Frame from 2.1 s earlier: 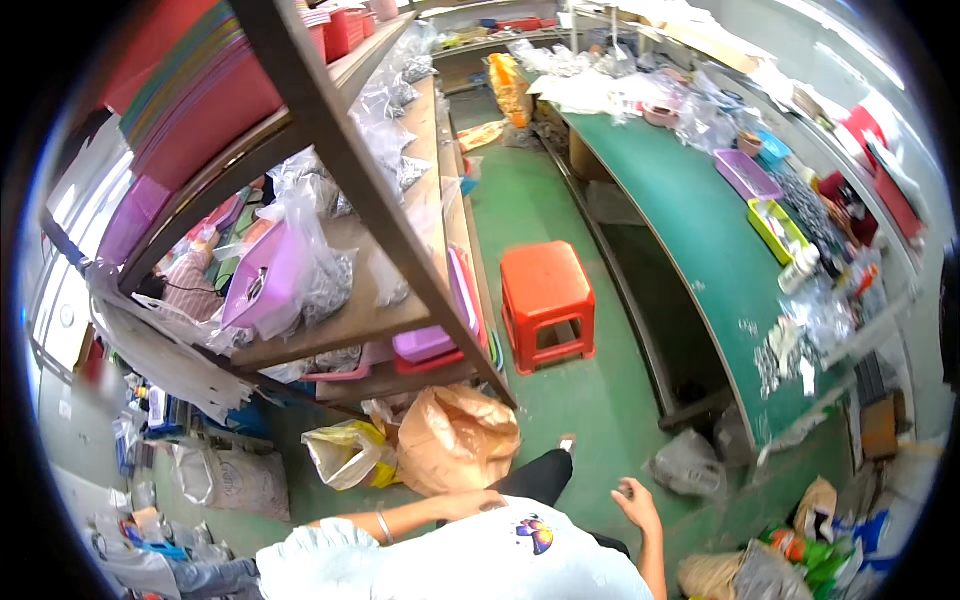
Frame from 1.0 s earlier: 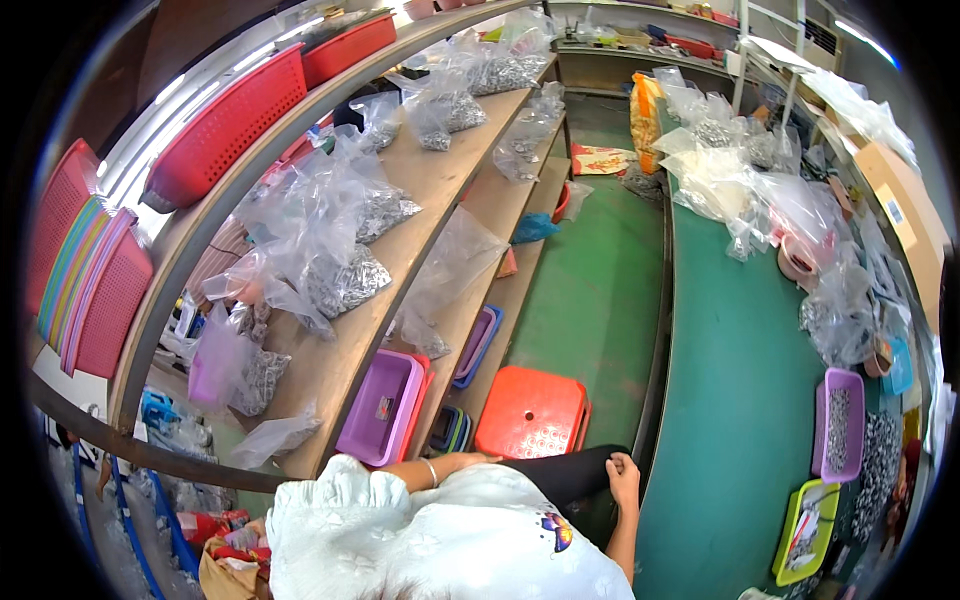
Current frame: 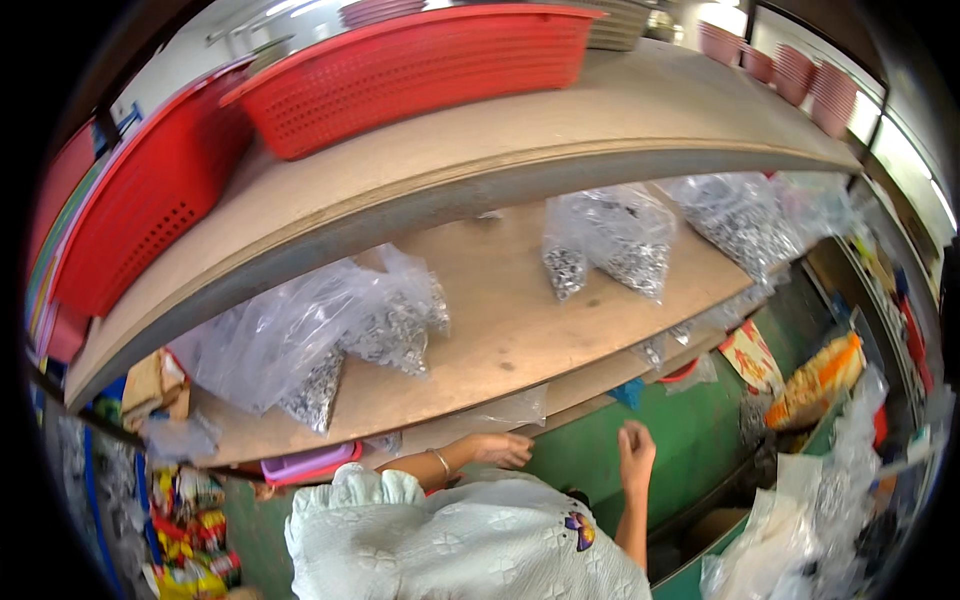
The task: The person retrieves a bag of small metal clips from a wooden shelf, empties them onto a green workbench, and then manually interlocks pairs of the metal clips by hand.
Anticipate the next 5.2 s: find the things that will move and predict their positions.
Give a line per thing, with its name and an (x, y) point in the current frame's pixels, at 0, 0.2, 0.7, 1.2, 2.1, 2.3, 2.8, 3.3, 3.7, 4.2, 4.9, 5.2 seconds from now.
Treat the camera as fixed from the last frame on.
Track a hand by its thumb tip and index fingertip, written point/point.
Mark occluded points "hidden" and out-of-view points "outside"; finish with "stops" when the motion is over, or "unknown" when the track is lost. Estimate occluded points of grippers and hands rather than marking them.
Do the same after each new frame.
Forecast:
large clear plastic bag: hidden hidden hidden hidden hidden hidden hidden hidden hidden hidden (502, 300) (507, 375)
small clear bag of metal parts: (564, 261) (564, 261) (539, 240) (456, 304) (457, 295) (470, 299) (462, 290) (442, 293) (442, 293) (442, 293) hidden hidden
pile of curved silver metal clips: hidden hidden hidden hidden hidden hidden hidden hidden hidden hidden (514, 336) (530, 426)
left hand: (529, 444)/(532, 452) (530, 451)/(534, 445) (524, 477)/(522, 472) (480, 324)/(438, 313) (470, 302)/(448, 301) (505, 306)/(444, 299) (489, 316)/(434, 302) (502, 351)/(444, 343) (501, 358)/(457, 347) (502, 356)/(468, 339) (441, 358)/(473, 318) (496, 462)/(477, 420)
right hand: (621, 433)/(627, 424) (582, 323)/(608, 289) (538, 251)/(541, 246) (447, 315)/(444, 312) (484, 211)/(490, 196) (503, 221)/(507, 202) (490, 274)/(483, 245) (545, 222)/(551, 201) (524, 216)/(532, 198) (530, 174)/(542, 161) (526, 217)/(515, 187) (514, 301)/(483, 273)

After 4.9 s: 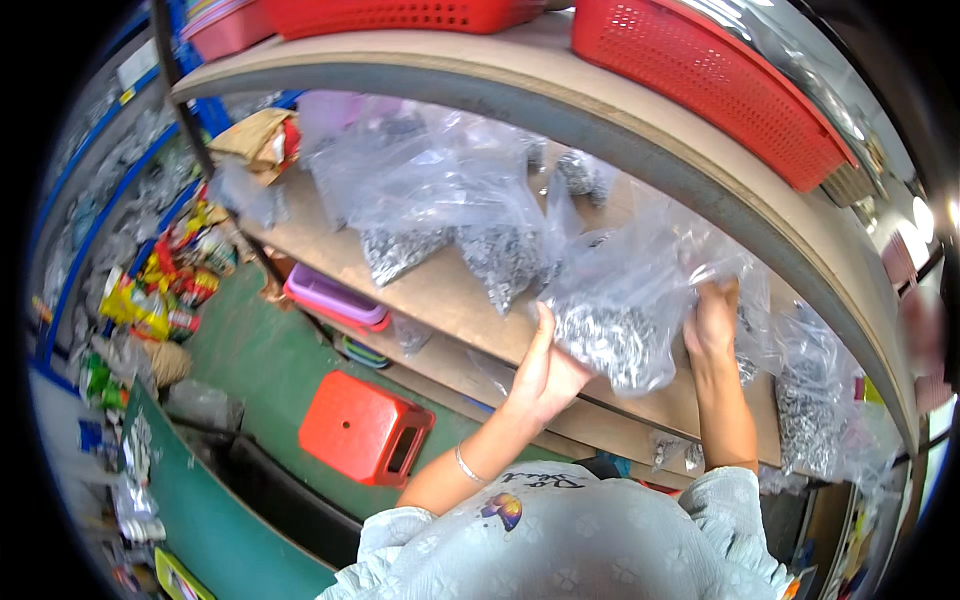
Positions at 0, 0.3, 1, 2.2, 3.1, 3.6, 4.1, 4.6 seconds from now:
large clear plastic bag: (622, 307) (587, 363) (428, 507) outside (349, 593) (318, 571) (278, 541) (286, 525)
small clear bag of metal clips: hidden hidden hidden (315, 578) (295, 452) (318, 441) (534, 333) (676, 239)
pile of curved silver metal clips: (607, 342) (565, 418) (452, 547) (331, 585) (359, 585) (368, 576) (334, 547) (340, 536)
left hand: (541, 308)/(585, 302) (518, 423)/(528, 379) (375, 534)/(395, 497) (306, 578)/(317, 546) (296, 587)/(291, 538) (330, 595)/(318, 563) (294, 549)/(295, 529) (300, 538)/(305, 518)
right hand: (690, 263)/(697, 234) (641, 313)/(633, 273) (464, 458)/(417, 443) outside (307, 435)/(278, 442) (324, 428)/(303, 429) (551, 345)/(532, 324) (670, 262)/(679, 260)

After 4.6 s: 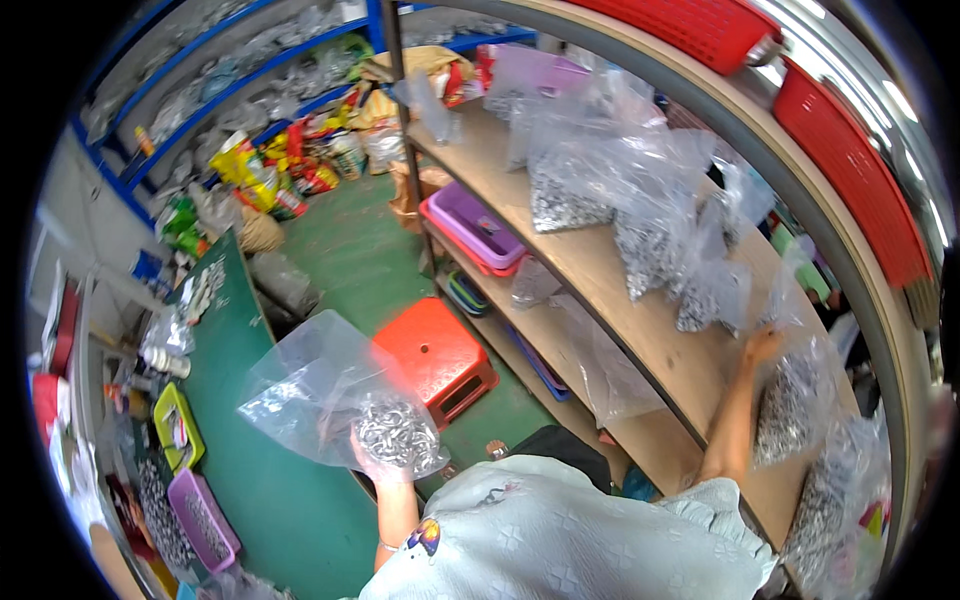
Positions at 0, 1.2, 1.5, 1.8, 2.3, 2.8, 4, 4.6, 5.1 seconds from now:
large clear plastic bag: (348, 402) (294, 476) (266, 454) (261, 444) (234, 433) (224, 442) (283, 532) stops
pile of curved silver metal clips: (396, 433) (316, 490) (289, 468) (267, 458) (220, 434) (194, 417) (232, 438) (245, 434) (250, 428)
left hand: (354, 421)/(373, 403) (305, 513)/(302, 496) (274, 486)/(275, 474) (263, 482)/(269, 471) (227, 469)/(245, 472) (201, 462)/(218, 459) (319, 508)/(311, 510) (438, 412)/(436, 417) (433, 415)/(432, 418)
right hand: (771, 322)/(777, 324) (315, 466)/(316, 466) (290, 445)/(295, 454) (271, 440)/(279, 451) (240, 426)/(244, 440) (243, 429)/(251, 445) (242, 425)/(225, 432) (273, 409)/(266, 423) (284, 404)/(278, 413)

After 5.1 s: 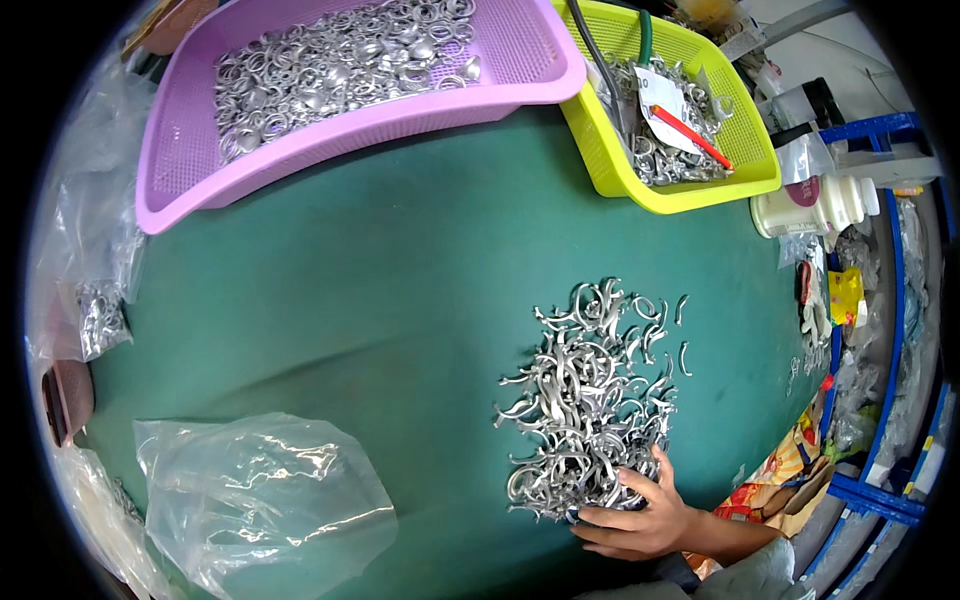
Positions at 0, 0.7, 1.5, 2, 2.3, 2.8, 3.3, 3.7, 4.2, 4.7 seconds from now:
small bunch of metal rings: (794, 371) (794, 371) (794, 371) (778, 348) (769, 342) (769, 342) (772, 361) (769, 405) (756, 419) (703, 405)
left hand: (452, 522)/(449, 515) (447, 508)/(446, 502) (472, 494)/(473, 490) (453, 511)/(455, 506) (479, 538)/(473, 529) (629, 550)/(627, 533) (743, 485)/(742, 466) (769, 405)/(772, 396) (780, 415)/(787, 398) (741, 405)/(736, 381)
right hand: (591, 544)/(582, 529) (588, 508)/(584, 496) (772, 404)/(785, 396) (774, 361)/(784, 350) (772, 362)/(792, 341) (784, 382)/(800, 358) (784, 379)/(791, 369) (785, 421)/(786, 412) (783, 382)/(788, 377) (775, 441)/(778, 437)

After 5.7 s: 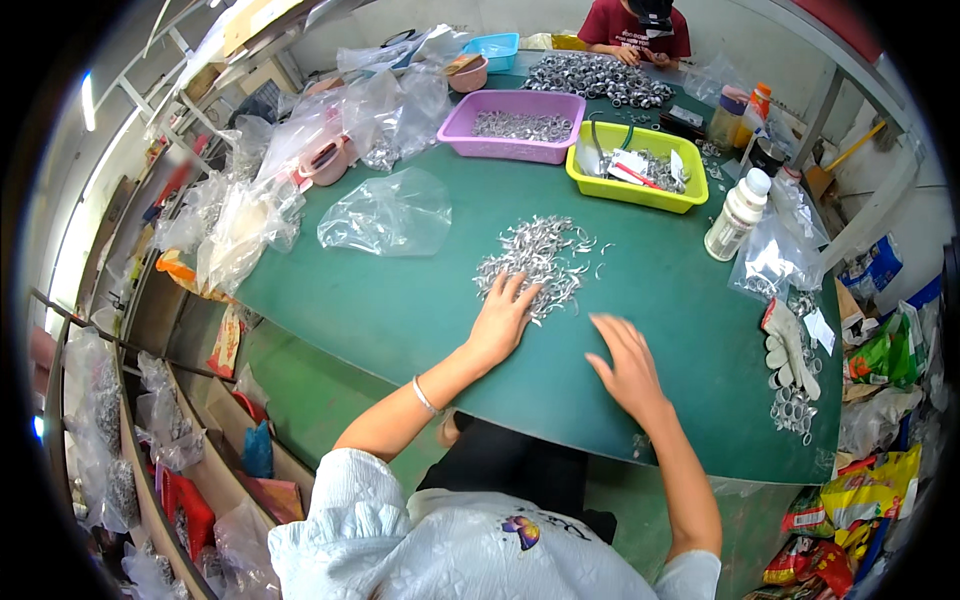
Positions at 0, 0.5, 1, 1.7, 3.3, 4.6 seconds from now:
left hand: (527, 316)/(539, 286) (476, 317)/(488, 301) (488, 449)/(498, 430) (434, 475)/(442, 483) (503, 321)/(506, 291) (557, 357)/(565, 357)
right hand: (593, 357)/(599, 319) (546, 350)/(540, 314) (625, 507)/(627, 506) (574, 508)/(574, 509) (592, 325)/(595, 323) (622, 367)/(620, 346)

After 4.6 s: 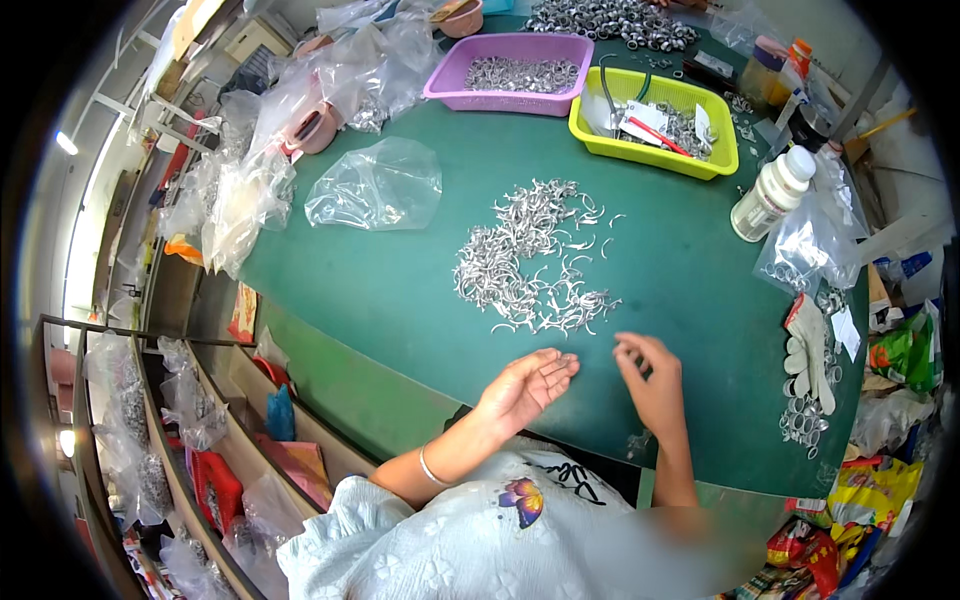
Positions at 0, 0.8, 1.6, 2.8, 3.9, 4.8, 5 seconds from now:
curved silver metal clip: (570, 357) (576, 345) (499, 371) (543, 328) hidden hidden hidden
curved silver metal clip: hidden (593, 298) (597, 257) (552, 321) hidden (238, 417) (235, 413)
left hand: (551, 351)/(559, 351) (570, 350)/(578, 346) (490, 363)/(502, 365) (542, 334)/(548, 324) (325, 319)/(339, 316) (184, 549)/(186, 553) (171, 545)/(173, 548)
right hand: (623, 363)/(623, 338) (597, 302)/(599, 294) (607, 260)/(610, 251) (554, 316)/(555, 311) (327, 312)/(337, 314) (235, 409)/(239, 409) (231, 405)/(235, 405)

